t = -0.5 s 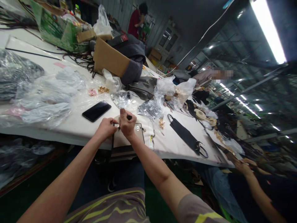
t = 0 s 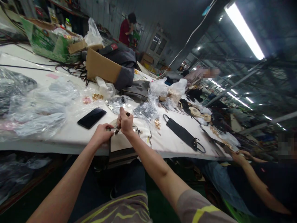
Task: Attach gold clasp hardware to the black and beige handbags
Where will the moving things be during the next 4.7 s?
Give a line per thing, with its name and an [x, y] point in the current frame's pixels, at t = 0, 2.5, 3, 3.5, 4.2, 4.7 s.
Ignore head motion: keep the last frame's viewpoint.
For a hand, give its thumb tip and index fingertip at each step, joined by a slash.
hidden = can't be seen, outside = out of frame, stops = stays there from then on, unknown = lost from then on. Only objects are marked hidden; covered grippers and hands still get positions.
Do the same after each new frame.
black and beige handbag panel: [123, 147] [195, 125] stops
dark metal hand tool: [122, 123] [145, 125] stops
right hand: [122, 107]/[125, 119] [198, 139]/[202, 141] [204, 139]/[205, 144] [197, 149]/[191, 153] [188, 163]/[191, 160] [179, 154]/[181, 148]

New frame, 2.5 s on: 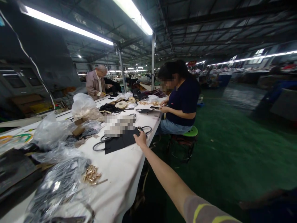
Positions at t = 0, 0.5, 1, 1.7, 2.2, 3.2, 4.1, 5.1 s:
black and beige handbag panel: [122, 140] [122, 141] [121, 158] [119, 168] [115, 164] [114, 167] hidden hidden
right hand: [136, 136]/[140, 132] [139, 131]/[143, 133] [136, 163]/[137, 171] [146, 182]/[144, 176] [135, 180]/[131, 172] [130, 170]/[123, 172] unknown

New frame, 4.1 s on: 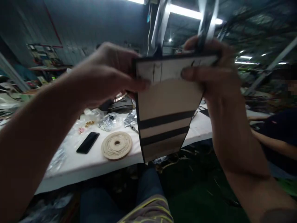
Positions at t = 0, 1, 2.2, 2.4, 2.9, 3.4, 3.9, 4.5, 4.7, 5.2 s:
black and beige handbag panel: [167, 111] [119, 163] [121, 162] stops
small metal clasp plate: hidden hidden hidden hidden hidden hidden hidden [118, 130] [118, 143] [116, 145]
left hand: [140, 95]/[141, 96] [110, 154]/[110, 158] [108, 148]/[108, 145] [108, 148]/[110, 146] [108, 147]/[110, 145] [112, 147]/[111, 147] [111, 149]/[111, 148] [113, 148]/[112, 147] stops
right hand: [185, 70]/[184, 65] [119, 149]/[118, 140] [120, 143]/[119, 135] [119, 144]/[118, 135] [119, 144]/[119, 134] [119, 144]/[119, 134] [119, 119]/[115, 120] [118, 130]/[116, 128] [120, 141]/[118, 142] [118, 143]/[116, 144]

